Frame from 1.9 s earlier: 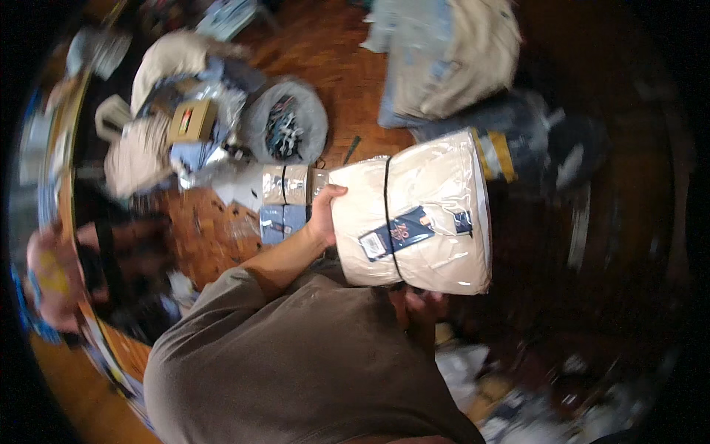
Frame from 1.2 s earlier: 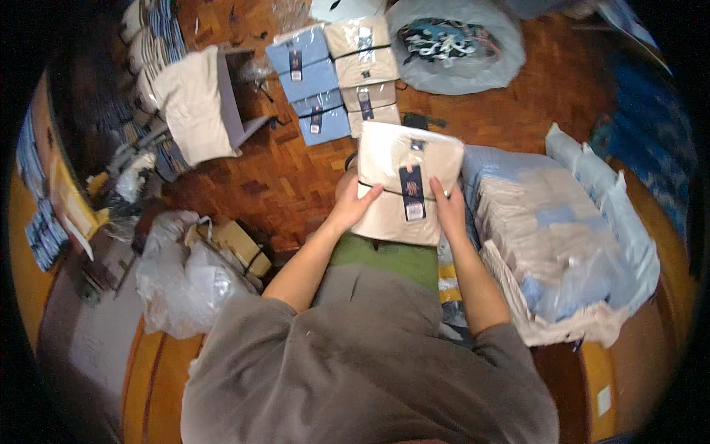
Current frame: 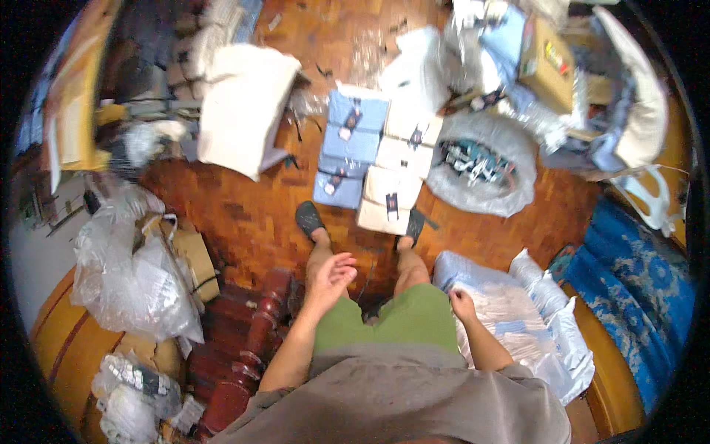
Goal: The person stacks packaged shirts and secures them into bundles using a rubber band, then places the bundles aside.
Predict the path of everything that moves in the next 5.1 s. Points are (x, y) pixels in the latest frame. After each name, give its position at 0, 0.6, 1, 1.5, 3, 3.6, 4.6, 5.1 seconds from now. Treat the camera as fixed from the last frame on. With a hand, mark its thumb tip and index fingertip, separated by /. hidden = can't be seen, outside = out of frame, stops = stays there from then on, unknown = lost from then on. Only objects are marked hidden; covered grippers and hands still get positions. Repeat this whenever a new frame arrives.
right hand: (449, 291)/(452, 294) (402, 270)/(403, 270) (396, 77)/(404, 84) outside unknown

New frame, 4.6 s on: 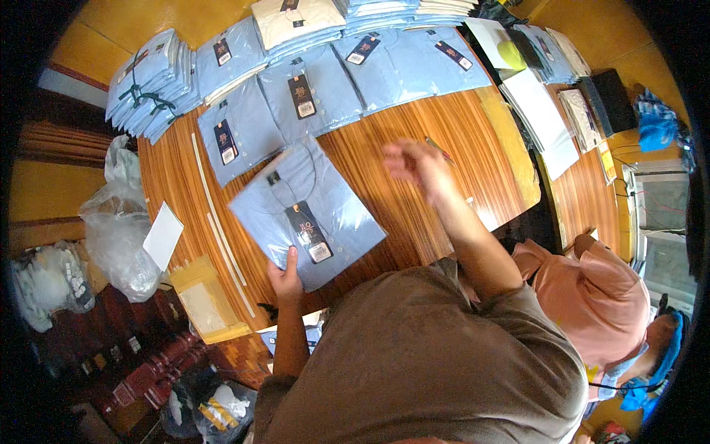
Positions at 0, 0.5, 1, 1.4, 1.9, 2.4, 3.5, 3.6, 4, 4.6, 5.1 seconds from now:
packaged light blue shirt: (307, 214) (319, 226) (317, 223) (317, 222) (323, 219) (322, 225) (388, 55) (384, 54) (404, 53) stops
packaged light blue shirt: (385, 69) (381, 52) (373, 47) (388, 78) (388, 78) hidden hidden hidden hidden hidden hidden
packaged light blue shirt: hidden hidden hidden hidden hidden hidden outside outside outside (392, 22) (352, 228)
left hand: (291, 249)/(288, 239) (303, 254)/(294, 252) (300, 251)/(292, 248) (299, 249)/(292, 246) (306, 240)/(300, 236) (310, 236)/(302, 233) (337, 228)/(306, 206) (335, 231)/(305, 210) (331, 231)/(306, 209) (326, 225)/(305, 213) (297, 244)/(329, 233)
right hand: (406, 143)/(397, 141) (403, 53)/(393, 62) (392, 41)/(385, 53) (405, 127)/(398, 128) (430, 172)/(437, 149) (399, 231)/(394, 208) (407, 67)/(419, 58) (402, 68)/(413, 55) outside (461, 22)/(461, 33) (384, 275)/(377, 256)

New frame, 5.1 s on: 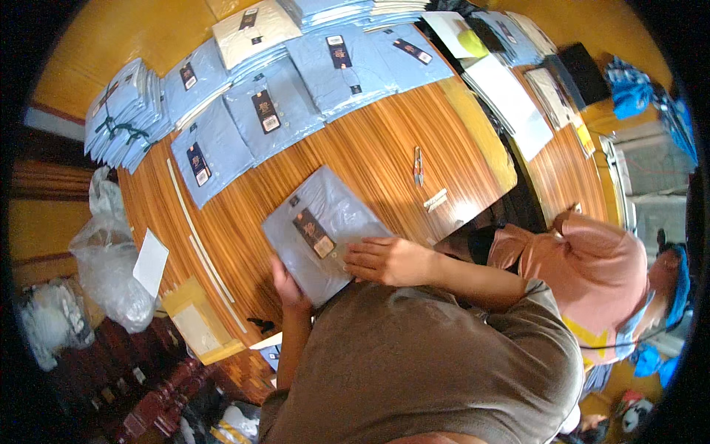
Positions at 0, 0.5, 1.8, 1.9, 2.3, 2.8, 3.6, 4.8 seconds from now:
packaged light blue shirt: (326, 234) (317, 220) (405, 50) stops
packaged light blue shirt: (330, 6) (330, 6) (330, 6) (330, 6) outside outside (297, 147) (423, 63)
left hand: (278, 256)/(308, 242) (298, 255)/(293, 238) (337, 225)/(307, 206) (336, 227)/(307, 207) (336, 229)/(310, 210) (338, 226)/(297, 213) (282, 196)/(255, 179) (349, 192)/(334, 168)
right hand: (362, 276)/(352, 259) (372, 234)/(368, 210) (419, 52)/(431, 43) (421, 46)/(432, 36) (355, 12)/outside outside (371, 162)/(360, 146) (453, 73)/(453, 69)

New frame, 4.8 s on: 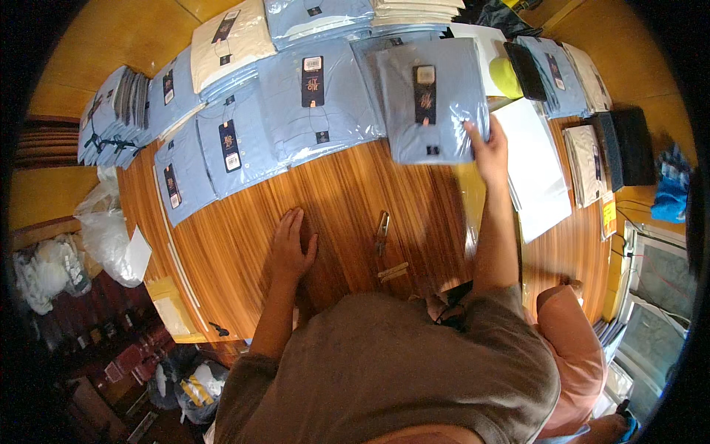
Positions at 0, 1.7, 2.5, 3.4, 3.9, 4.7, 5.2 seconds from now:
packaged light blue shirt: (432, 100) (422, 77) stops
packaged light blue shirt: (316, 11) (266, 262) (243, 255) (257, 281) (173, 230) (228, 134) (231, 138)
packaged light blue shirt: hidden (284, 28) (284, 28) (284, 28) (284, 28) outside (261, 8)
left hand: (313, 234)/(299, 210) (215, 263)/(250, 232) (216, 280)/(207, 269) (246, 298)/(245, 285) (178, 261)/(169, 241) (248, 176)/(255, 178) (229, 259)/(254, 244)
right hand: (465, 123)/(469, 115) (314, 305)/(299, 278) (262, 321)/(262, 302) (305, 257)/(303, 233) (316, 249)/(315, 226) (351, 13)/(349, 22) outside

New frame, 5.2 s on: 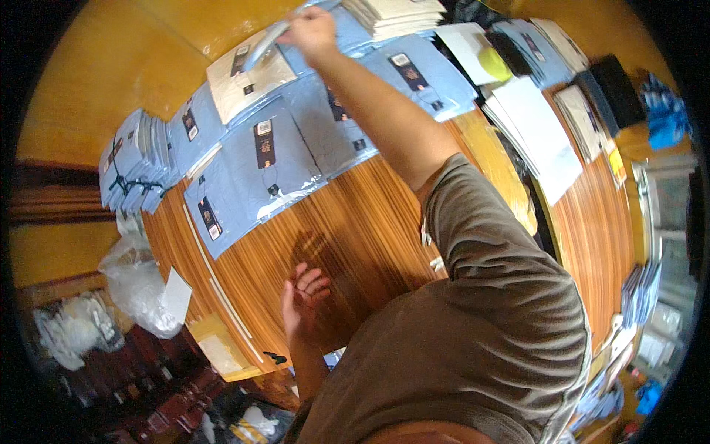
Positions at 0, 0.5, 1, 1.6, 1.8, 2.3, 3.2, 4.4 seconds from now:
packaged light blue shirt: (270, 42) (328, 244) (378, 256) (407, 181) (404, 174) (416, 72) stops
packaged light blue shirt: (338, 28) (338, 28) (338, 28) (338, 28) (338, 28) (338, 28) (314, 34) (334, 244)
left hand: (283, 279)/(304, 263) (267, 283)/(286, 236) (328, 258)/(330, 243) (372, 198)/(350, 171) (367, 190)/(346, 168) (409, 122)/(378, 104) (348, 257)/(319, 241) (322, 258)/(320, 232)
right hand: (291, 19)/(293, 22) (419, 243)/(398, 255) (409, 249)/(398, 239) (453, 196)/(442, 178) (456, 189)/(447, 173) (455, 73)/(455, 64) (330, 50)/(332, 57) (424, 238)/(436, 223)

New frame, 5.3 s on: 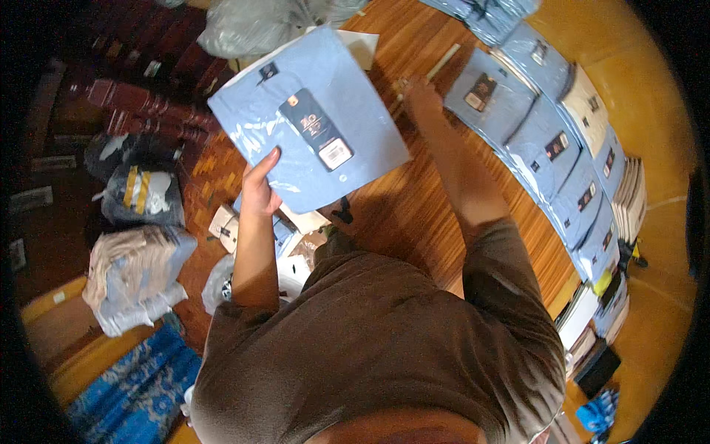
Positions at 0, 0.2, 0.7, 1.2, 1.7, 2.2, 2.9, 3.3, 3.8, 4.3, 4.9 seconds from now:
packaged light blue shirt: (308, 120) (309, 110) (578, 247) (599, 243) (602, 244) (602, 248) (567, 289) (566, 292) hidden hidden hidden
stack of packaged light blue shirts: hidden hidden hidden hidden (586, 236) (587, 240) (562, 282) (565, 286) (498, 263) (443, 244) (437, 244)
left hand: (273, 150)/(282, 130) (274, 142)/(280, 122) (540, 216)/(538, 197) (572, 245)/(571, 227) (571, 249)/(561, 246) (570, 240)/(559, 246) (555, 278)/(529, 280) (579, 269)/(559, 251) (453, 299)/(473, 233) (391, 266)/(412, 236) (390, 271)/(419, 225)
right hand: (406, 90)/(417, 84) (395, 74)/(404, 74) (565, 252)/(573, 249) (600, 252)/(603, 252) (600, 246)/(585, 244) (598, 251)/(584, 248) (574, 298)/(564, 294) (575, 305)/(574, 302) (476, 304)/(503, 287) (419, 293)/(455, 262) (421, 286)/(455, 251)

